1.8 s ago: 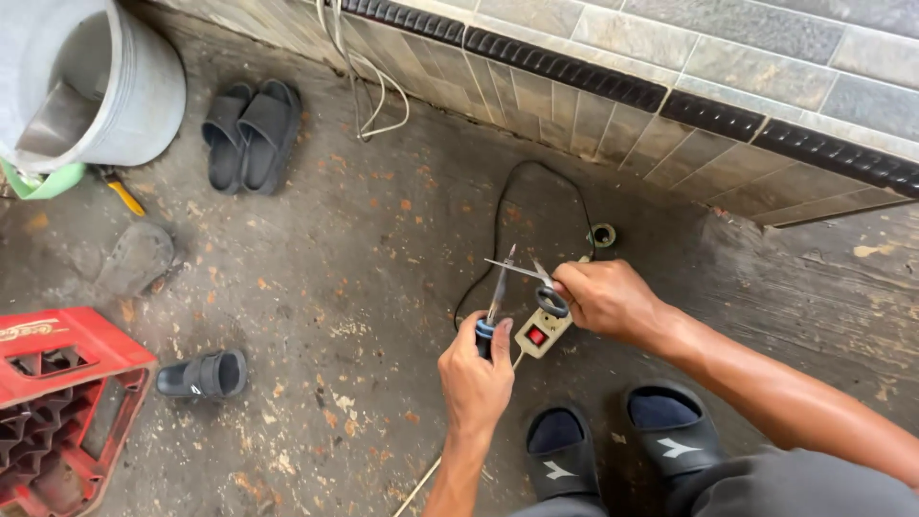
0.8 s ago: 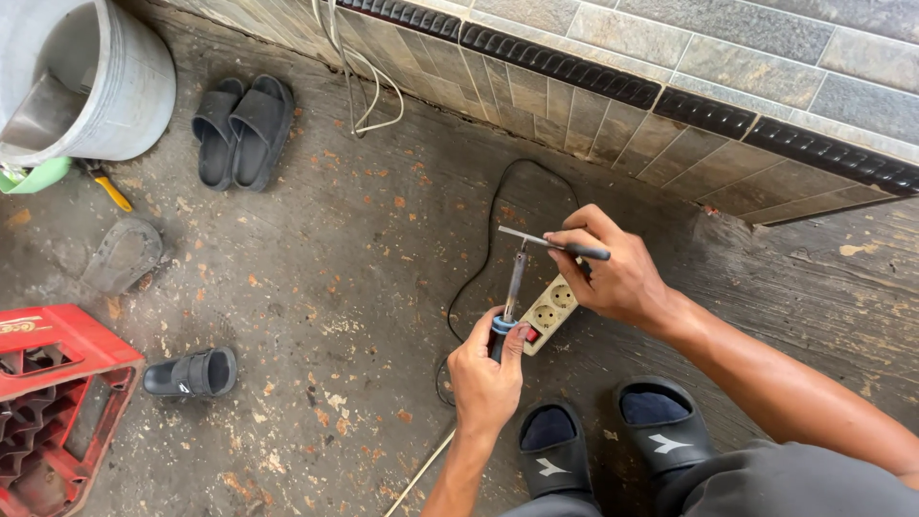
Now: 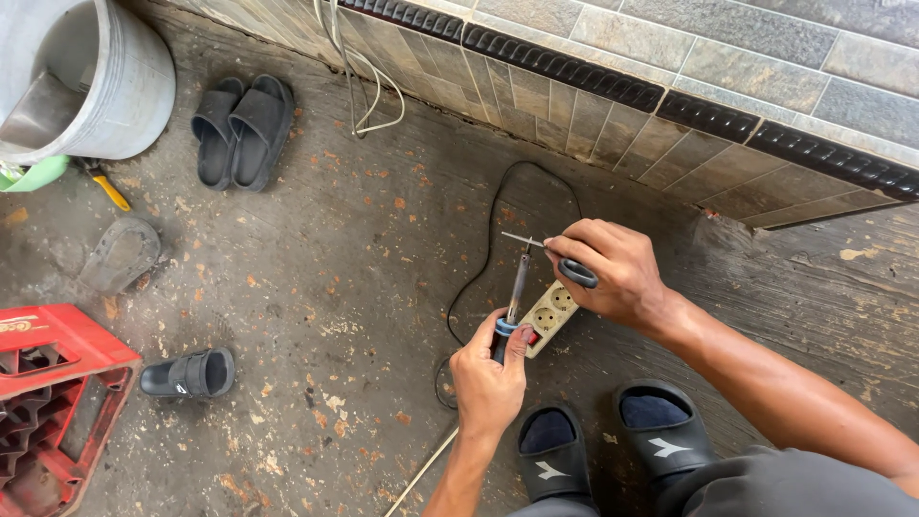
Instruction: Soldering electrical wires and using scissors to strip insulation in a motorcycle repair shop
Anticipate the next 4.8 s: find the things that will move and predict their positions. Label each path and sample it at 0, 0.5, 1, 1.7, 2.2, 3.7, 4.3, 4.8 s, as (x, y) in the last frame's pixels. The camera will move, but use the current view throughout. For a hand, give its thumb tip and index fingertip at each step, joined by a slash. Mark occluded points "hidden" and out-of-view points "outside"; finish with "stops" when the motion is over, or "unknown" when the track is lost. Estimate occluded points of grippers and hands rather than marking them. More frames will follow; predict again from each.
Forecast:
black-handled scissors: (551, 248) (566, 246) (563, 258) (554, 261) (572, 246) (544, 267) (563, 240) (561, 241)
left hand: (531, 332)/(516, 316) (527, 332)/(515, 320) (529, 336)/(521, 325) (529, 334)/(520, 326) (516, 332)/(491, 315) (510, 330)/(485, 306) (516, 330)/(495, 312) (515, 335)/(499, 322)
right hand: (557, 256)/(553, 244) (569, 252)/(563, 243) (568, 260)/(563, 251) (560, 273)/(556, 260) (575, 260)/(566, 243) (564, 272)/(552, 255) (564, 254)/(559, 244) (567, 258)/(555, 242)

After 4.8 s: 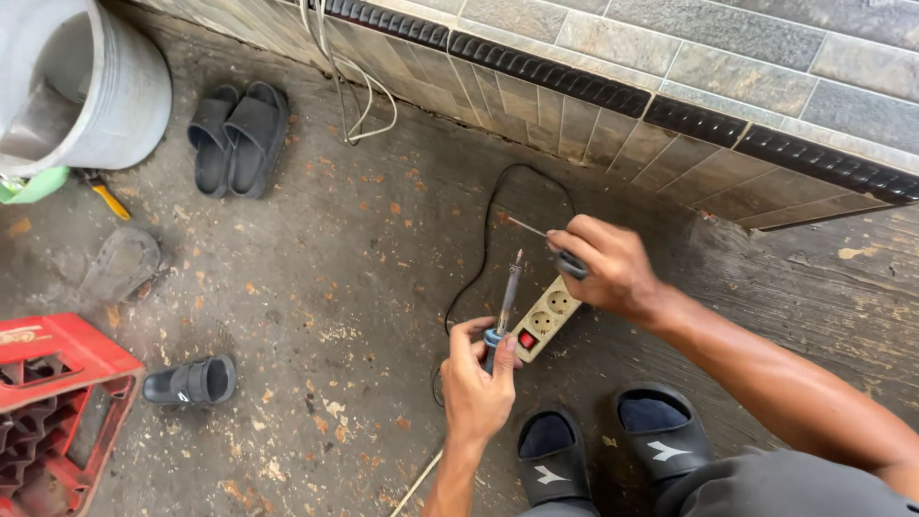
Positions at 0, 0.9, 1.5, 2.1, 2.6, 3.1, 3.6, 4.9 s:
blue-handled soldering iron: (497, 335) (505, 347) (505, 349) (503, 347) (496, 334) (500, 342) (503, 344) (505, 355)
black-handled scissors: (553, 243) (542, 265) (550, 257) (541, 274) (555, 258) (548, 270) (541, 280) (562, 249)
left hand: (509, 337)/(494, 324) (491, 340)/(507, 349) (486, 340)/(510, 348) (484, 339)/(508, 350) (501, 341)/(512, 336) (504, 343)/(518, 343) (499, 342)/(521, 344) (496, 348)/(531, 352)
right hand: (559, 259)/(546, 244) (554, 275)/(543, 259) (561, 273)/(549, 256) (561, 278)/(548, 262) (558, 261)/(554, 254) (551, 271)/(548, 259) (544, 293)/(536, 277) (562, 260)/(553, 242)

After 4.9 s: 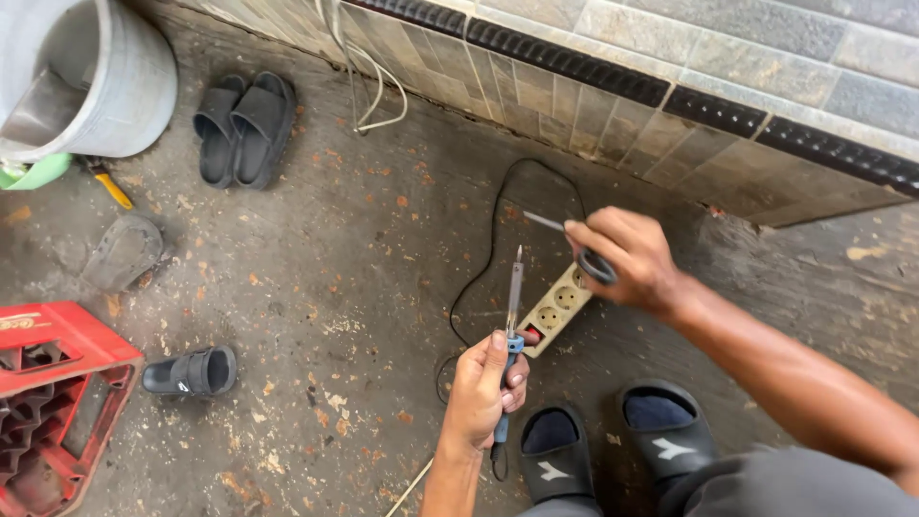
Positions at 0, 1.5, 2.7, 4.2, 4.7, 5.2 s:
blue-handled soldering iron: (511, 342) (512, 345) (508, 332) (503, 330) (502, 328) (475, 310)
black-handled scissors: (572, 237) (555, 267) (550, 270) (558, 247) (566, 231) (553, 239)
left hand: (503, 335)/(537, 340) (494, 333)/(536, 344) (513, 334)/(526, 335) (516, 333)/(520, 333) (512, 333)/(517, 334) (473, 312)/(490, 311)
right hand: (571, 248)/(563, 228) (556, 269)/(551, 260) (568, 269)/(551, 256) (572, 265)/(559, 247) (572, 243)/(561, 231) (553, 229)/(594, 180)

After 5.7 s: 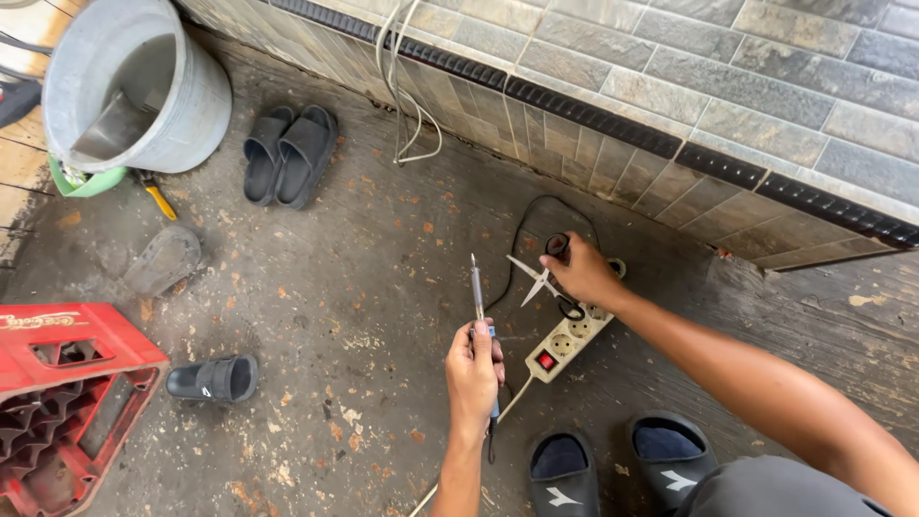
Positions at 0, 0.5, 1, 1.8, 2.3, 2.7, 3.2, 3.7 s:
blue-handled soldering iron: (482, 329) (474, 253) (345, 44) (267, 159) outside (45, 247) (502, 275) (581, 197)
left hand: (479, 328)/(494, 325) (476, 262)/(484, 238) (311, 35)/(366, 17) (230, 155)/(291, 151) outside/(18, 217) outside/(109, 233) (508, 281)/(506, 273) (626, 231)/(589, 200)
right hand: (548, 261)/(559, 247) (550, 262)/(542, 252) (731, 108)/(683, 119) (593, 304)/(608, 301) (622, 318)/(631, 315) (594, 311)/(600, 312) (598, 322)/(601, 321) (633, 321)/(633, 312)

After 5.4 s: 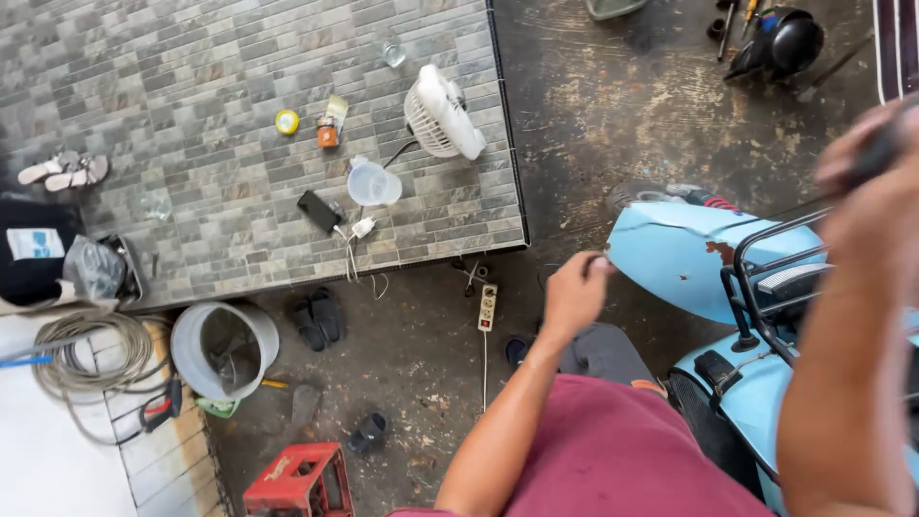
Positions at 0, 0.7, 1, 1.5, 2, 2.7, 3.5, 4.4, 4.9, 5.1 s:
blue-handled soldering iron: (879, 146) (552, 253) (555, 250) (695, 127) outside outside outside outside outside outside
cream power strip with red switch: (488, 306) (488, 306) (488, 306) (488, 306) (488, 306) (488, 306) (488, 306) hidden hidden (855, 184)
small green solder spool: (484, 270) (495, 257) (502, 249) (521, 228) (750, 97) outside outside outside outside outside
left hand: (601, 267)/(605, 262) (492, 279)/(482, 279) (497, 283)/(482, 284) (527, 233)/(533, 226) (760, 64)/(773, 67) outside outside outside outside outside
right hand: (861, 131)/(851, 114) (548, 270)/(548, 266) (552, 269)/(553, 263) (686, 169)/(688, 160) outside outside (823, 14)/(814, 24) outside (687, 24)/(665, 35) (687, 32)/(673, 27)

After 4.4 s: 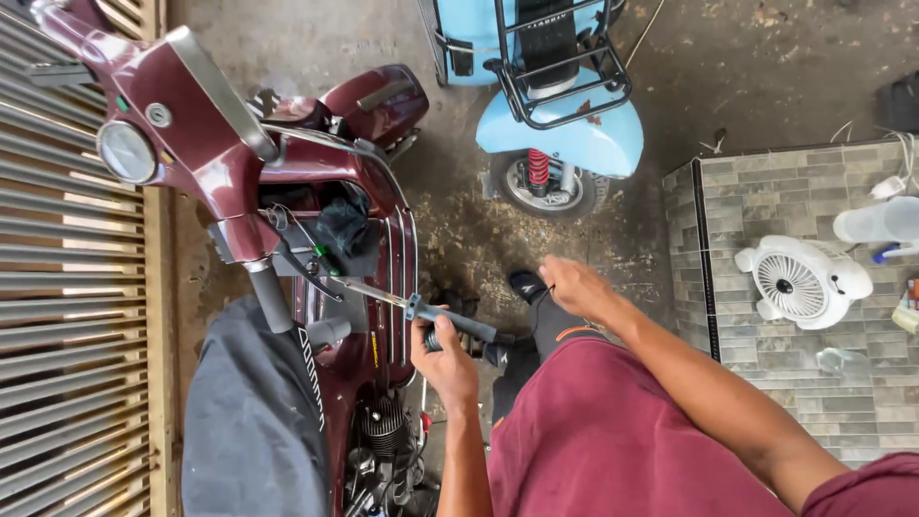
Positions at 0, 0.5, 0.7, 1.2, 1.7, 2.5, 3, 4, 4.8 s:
blue-handled soldering iron: (415, 307) (508, 277) (553, 233) (446, 186) (327, 284) (406, 251) (480, 107) (478, 131) (430, 155)
cream power strip with red switch: hidden hidden (639, 79) (696, 50) (673, 64) (649, 78) (715, 14) outside outside
small green solder spool: (432, 339) (516, 300) (557, 261) (473, 221) (354, 304) (436, 285) (552, 160) (513, 175) hidden
left hand: (444, 315)/(450, 309) (538, 283)/(537, 285) (578, 242)/(582, 250) (486, 180)/(495, 178) (362, 273)/(359, 268) (464, 251)/(460, 222) (526, 120)/(508, 130) (512, 149)/(512, 145) (501, 146)/(502, 133)
right hand: (549, 271)/(555, 277) (687, 257)/(701, 254) (786, 200)/(789, 211) (715, 53)/(710, 74) (436, 259)/(423, 232) (624, 144)/(627, 138) (730, 58)/(724, 49) (849, 39)/(852, 18) (498, 164)/(504, 139)

